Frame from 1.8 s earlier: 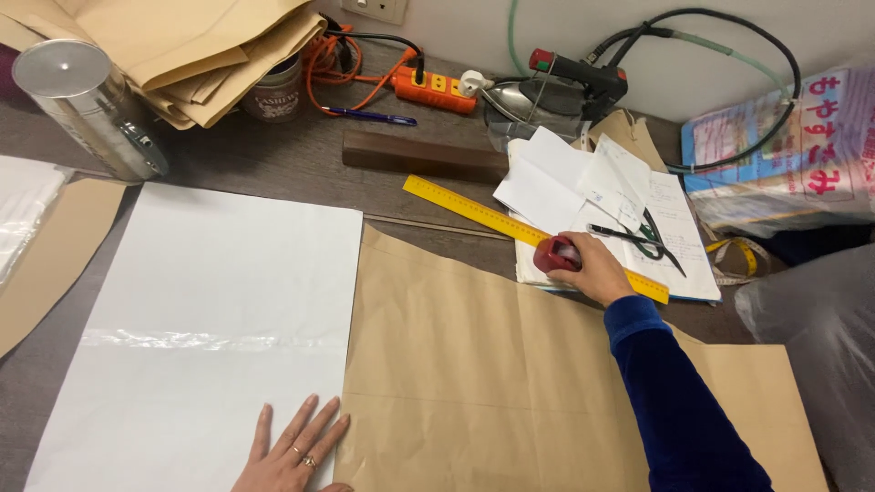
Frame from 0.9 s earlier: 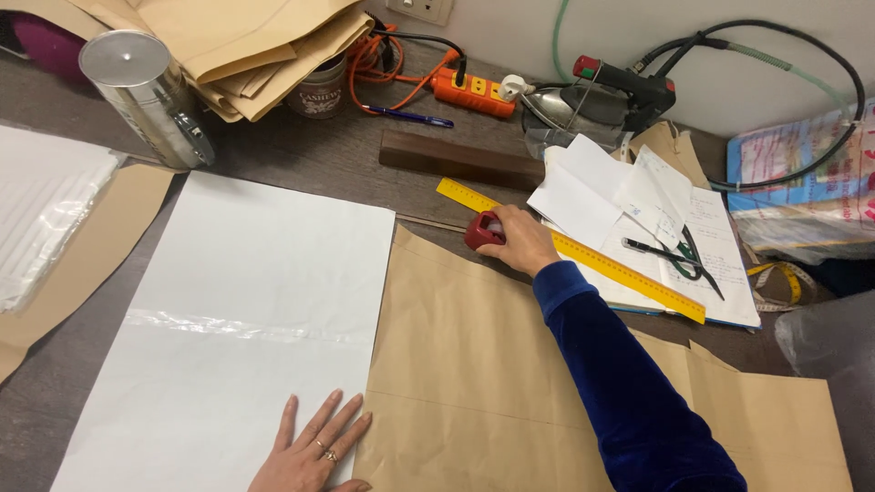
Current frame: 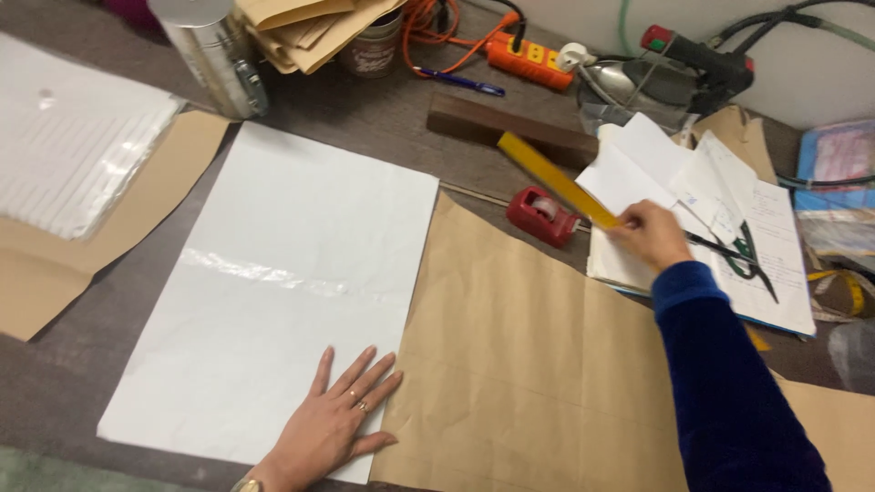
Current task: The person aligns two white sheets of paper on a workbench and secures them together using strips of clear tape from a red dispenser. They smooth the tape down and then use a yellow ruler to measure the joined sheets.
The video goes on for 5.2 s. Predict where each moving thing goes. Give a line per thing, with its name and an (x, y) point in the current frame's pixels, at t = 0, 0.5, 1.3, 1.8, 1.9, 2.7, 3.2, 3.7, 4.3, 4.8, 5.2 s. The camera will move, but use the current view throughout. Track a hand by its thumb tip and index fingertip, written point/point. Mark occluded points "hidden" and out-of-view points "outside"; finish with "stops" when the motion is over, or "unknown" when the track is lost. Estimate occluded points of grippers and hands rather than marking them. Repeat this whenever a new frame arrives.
yellow ruler: (629, 236) (700, 269) (431, 369) (428, 367) (428, 367) (374, 441) (342, 463) stops
left hand: (396, 440)/(401, 374) (391, 443)/(394, 376) (388, 439)/(385, 395) (386, 436)/(386, 393) (387, 439)/(385, 374) (330, 478)/(340, 418) (296, 469)/(300, 438) (314, 469)/(313, 431) (346, 467)/(344, 419) (354, 465)/(352, 412) (346, 461)/(348, 418)
right hand: (613, 230)/(623, 224) (767, 263)/(758, 259) (459, 378)/(446, 374) (402, 324)/(390, 294) (402, 322)/(388, 292) (398, 333)/(387, 292) stops

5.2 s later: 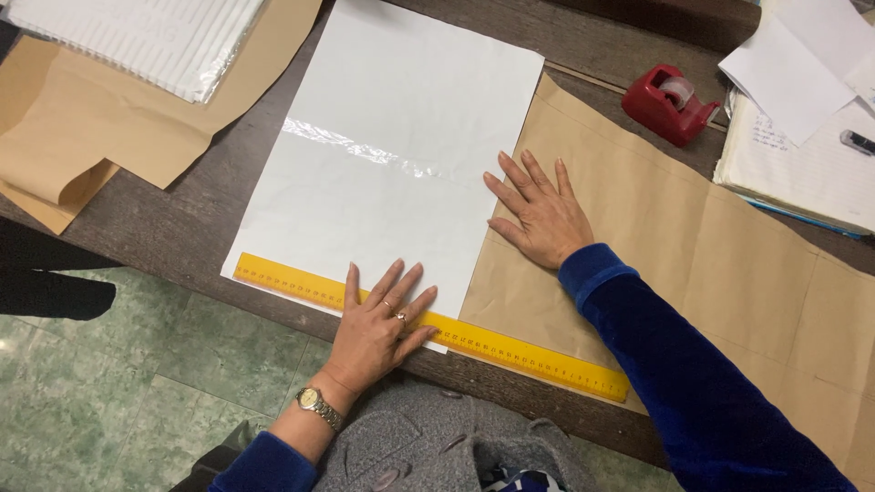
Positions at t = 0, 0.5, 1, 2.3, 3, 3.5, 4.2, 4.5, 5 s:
left hand: (434, 330)/(439, 291) (434, 328)/(440, 292) (430, 328)/(434, 293) (434, 320)/(432, 290) (435, 319)/(434, 290) (430, 324)/(428, 297) (297, 243)/(248, 224) (288, 240)/(231, 224) (261, 215)/(246, 238)
right hand: (487, 223)/(483, 178) (487, 224)/(483, 179) (488, 224)/(484, 178) (493, 219)/(496, 166) stops

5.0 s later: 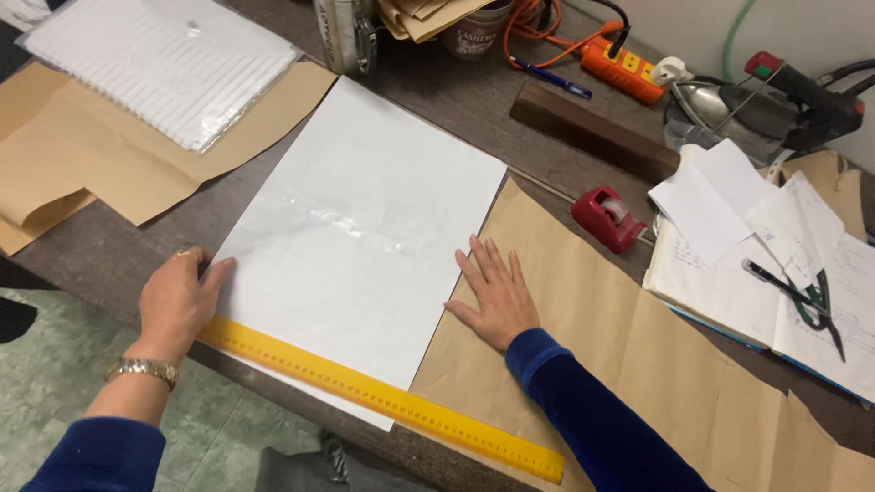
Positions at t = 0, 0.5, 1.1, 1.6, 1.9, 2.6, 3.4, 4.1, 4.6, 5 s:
left hand: (230, 263)/(209, 283) (239, 262)/(208, 276) (243, 262)/(210, 270) (241, 262)/(207, 272) (239, 262)/(203, 274) (237, 263)/(201, 277) (238, 261)/(201, 275) (419, 346)/(421, 326) (426, 358)/(426, 323) (419, 377)/(425, 327)

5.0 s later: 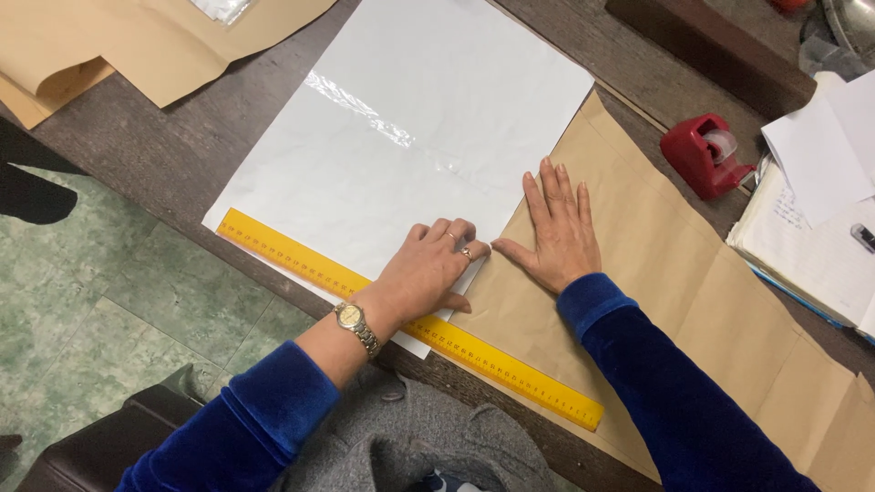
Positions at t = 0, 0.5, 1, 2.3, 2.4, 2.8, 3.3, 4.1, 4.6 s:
left hand: (465, 309)/(477, 257) (463, 311)/(482, 241) (462, 311)/(501, 225) (471, 311)/(509, 225) (469, 311)/(508, 225) (462, 308)/(505, 222) (461, 308)/(491, 217) (410, 349)/(433, 308) (417, 342)/(434, 317)
right hand: (490, 245)/(524, 176) (489, 245)/(522, 176) (503, 229)/(523, 174) (538, 164)/(557, 116) (537, 165)/(557, 115) (513, 187)/(516, 142) (483, 213)/(491, 164) (477, 222)/(496, 166) (477, 223)/(495, 166)

